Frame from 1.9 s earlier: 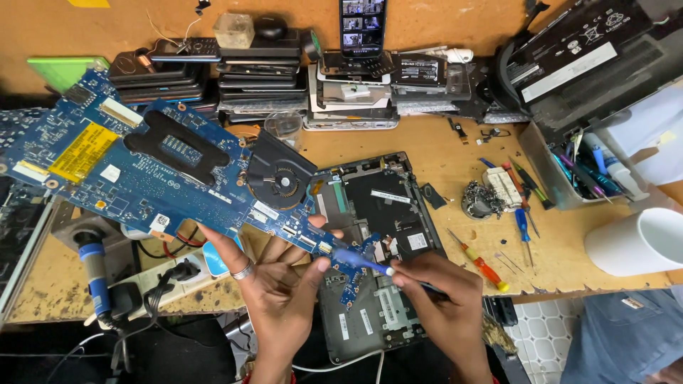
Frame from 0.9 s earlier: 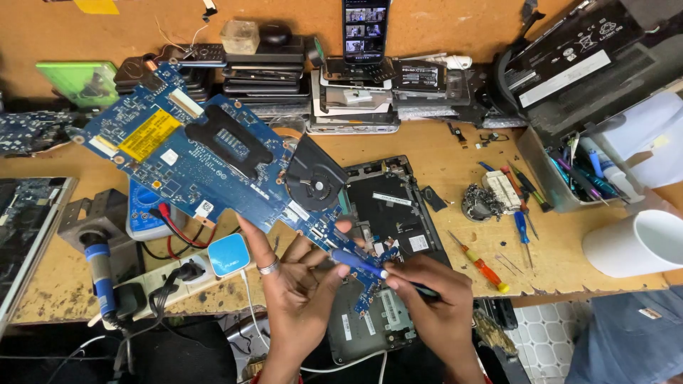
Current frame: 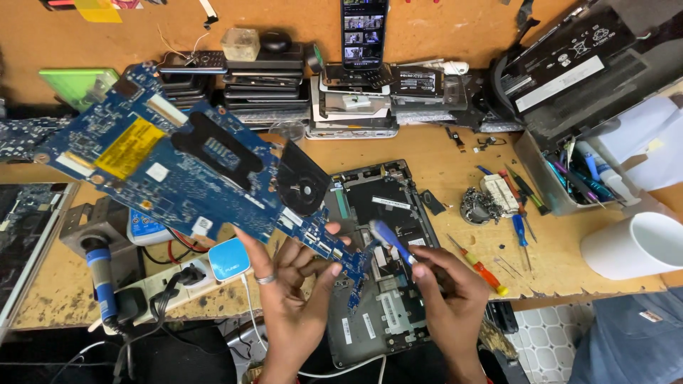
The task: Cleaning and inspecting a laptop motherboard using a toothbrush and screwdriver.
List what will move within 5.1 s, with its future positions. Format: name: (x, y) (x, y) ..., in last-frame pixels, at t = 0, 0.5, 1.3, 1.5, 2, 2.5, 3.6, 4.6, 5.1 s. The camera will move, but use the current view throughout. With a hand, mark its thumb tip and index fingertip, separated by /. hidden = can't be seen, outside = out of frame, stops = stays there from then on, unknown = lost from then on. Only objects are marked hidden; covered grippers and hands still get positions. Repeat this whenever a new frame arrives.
blue laptop motherboard with fan: (233, 195) (422, 221) (433, 241) (433, 243) (431, 246) (426, 243) (421, 237) stops
blue toothbrush: (410, 259) (525, 279) (551, 290) (547, 293) (540, 293) (528, 283) (517, 275) (535, 285) (533, 282)
left hand: (334, 265)/(236, 222) (336, 272)/(360, 233) (346, 269)/(244, 233) (342, 271)/(233, 239) (338, 275)/(234, 240) (334, 276)/(248, 240) (329, 279)/(233, 248) (329, 263)/(291, 225) (331, 270)/(234, 228)
right hand: (413, 264)/(416, 248) (500, 300)/(467, 249) (501, 270)/(491, 281) (501, 272)/(493, 274) (498, 275)/(490, 263) (489, 270)/(485, 258) (486, 260)/(470, 257) (485, 279)/(478, 249) (484, 276)/(478, 250)

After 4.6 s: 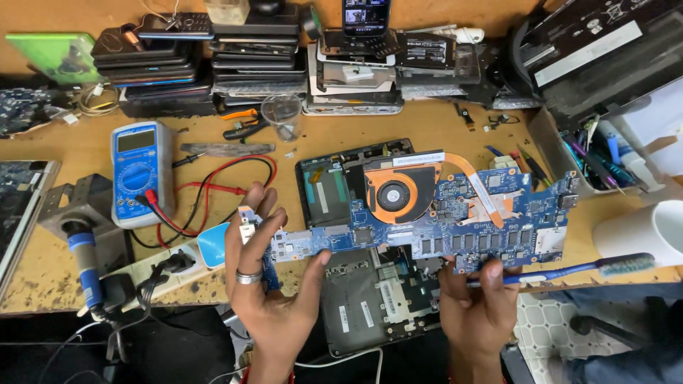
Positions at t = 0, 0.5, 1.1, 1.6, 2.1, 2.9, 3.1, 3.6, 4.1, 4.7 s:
blue laptop motherboard with fan: (422, 227) (424, 228) (422, 226) (419, 222) (440, 219) (425, 235) (416, 228) (366, 200) (341, 201) (330, 212)
blue toothbrush: (550, 275) (547, 271) (545, 268) (539, 261) (545, 256) (535, 250) (532, 248) (506, 248) (382, 281) (346, 302)
left hand: (325, 250)/(281, 211) (327, 258)/(216, 214) (326, 259)/(229, 221) (325, 266)/(219, 219) (286, 267)/(278, 195) (257, 290)/(353, 208) (255, 286)/(335, 197) (232, 280)/(320, 198) (207, 297)/(297, 202) (168, 305)/(301, 205)
right hand: (494, 268)/(488, 235) (493, 264)/(487, 236) (492, 262)/(480, 251) (488, 257)/(479, 247) (498, 247)/(495, 244) (501, 246)/(485, 239) (504, 244)/(476, 225) (463, 249)/(472, 216) (388, 293)/(384, 266) (358, 310)/(346, 288)

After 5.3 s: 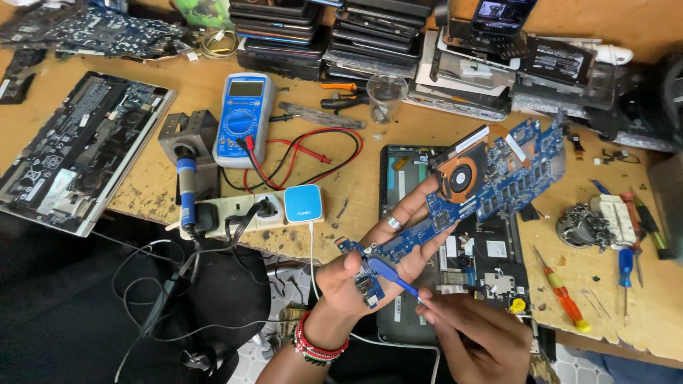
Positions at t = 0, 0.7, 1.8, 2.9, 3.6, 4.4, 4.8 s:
blue laptop motherboard with fan: (480, 198) (524, 219) (530, 226) (500, 211) (492, 205) (502, 209) (515, 220)
blue toothbrush: (419, 298) (435, 293) (448, 290) (478, 289) (492, 284) (471, 279) (473, 278)
left hand: (350, 254)/(438, 184) (392, 264)/(448, 183) (407, 282)/(455, 186) (366, 273)/(425, 172) (354, 267)/(413, 167) (370, 275)/(418, 169) (392, 279)/(426, 173)
right hand: (429, 313)/(427, 288) (448, 313)/(445, 287) (444, 309)/(453, 282) (482, 305)/(489, 280) (491, 299)/(502, 273) (476, 296)/(485, 273) (477, 293)/(486, 268)

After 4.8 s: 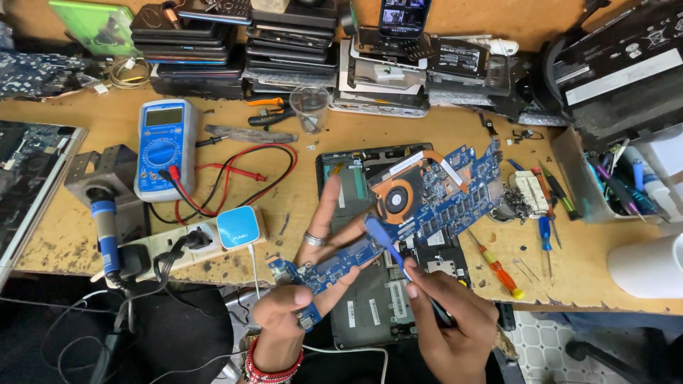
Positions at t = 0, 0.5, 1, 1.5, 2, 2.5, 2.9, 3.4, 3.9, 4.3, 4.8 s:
blue laptop motherboard with fan: (420, 213) (433, 215) (431, 218) (440, 221) (440, 221) (436, 221) stops
blue toothbrush: (407, 272) (407, 268) (408, 269) (412, 267) (415, 266) (412, 268) (406, 268) (416, 263) (403, 265) (393, 272) (400, 270)
left hand: (308, 297)/(342, 180) (328, 305)/(354, 182) (353, 311)/(356, 191) (334, 302)/(361, 184) (355, 314)/(362, 194) (352, 310)/(357, 194) (350, 309)/(358, 191) (358, 310)/(364, 194) (335, 306)/(358, 188) (330, 308)/(355, 188) (324, 305)/(354, 188)

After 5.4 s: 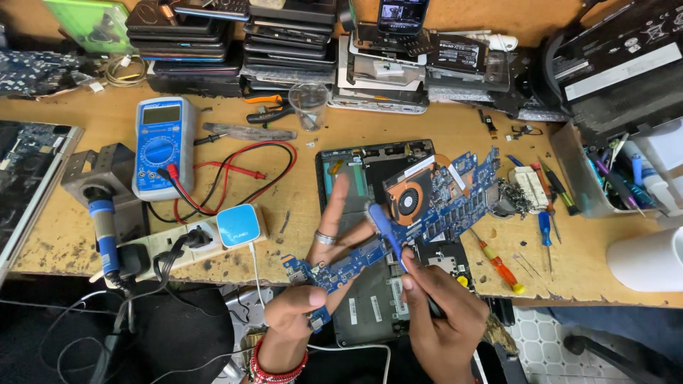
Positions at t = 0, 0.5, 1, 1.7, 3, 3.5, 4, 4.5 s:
blue laptop motherboard with fan: (431, 214) (424, 213) (425, 213) (439, 223) (444, 230) (408, 229) (405, 245) (398, 245)
blue toothbrush: (403, 263) (400, 262) (399, 260) (411, 260) (443, 258) (551, 247) (564, 257) (574, 270)
left hand: (322, 299)/(351, 180) (315, 300)/(341, 178) (316, 299)/(341, 179) (328, 307)/(355, 187) (315, 292)/(353, 174) (253, 278)/(271, 198) (247, 285)/(262, 205) (239, 284)/(265, 200)
right hand: (407, 276)/(412, 247) (406, 277)/(410, 247) (405, 275)/(408, 245) (410, 273)/(417, 246) (432, 271)/(451, 242) (558, 256)/(554, 233) (544, 253)/(529, 240) (536, 254)/(527, 238)

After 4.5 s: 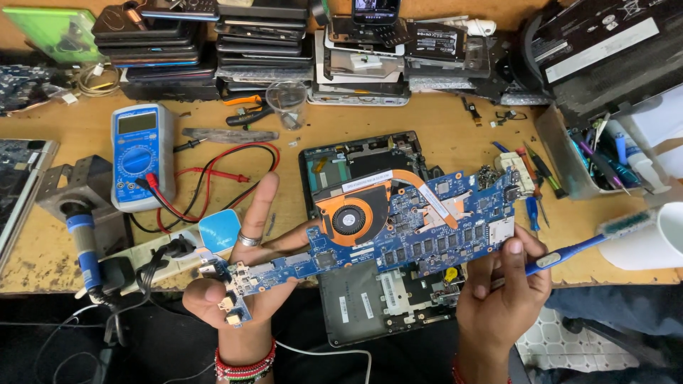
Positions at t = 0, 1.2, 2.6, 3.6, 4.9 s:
blue laptop motherboard with fan: (379, 242) (378, 236) (356, 225) (333, 241) (293, 228)
blue toothbrush: (555, 257) (535, 244) (514, 253) (505, 250) (375, 258)
left hand: (216, 291)/(239, 205) (155, 262)/(225, 213) (342, 259)/(344, 245) (343, 255)/(349, 228) (268, 227)/(318, 189)
right hand: (518, 243)/(509, 228) (502, 240)/(494, 221) (469, 252)/(477, 217) (459, 250)/(457, 221) (377, 269)/(377, 250)

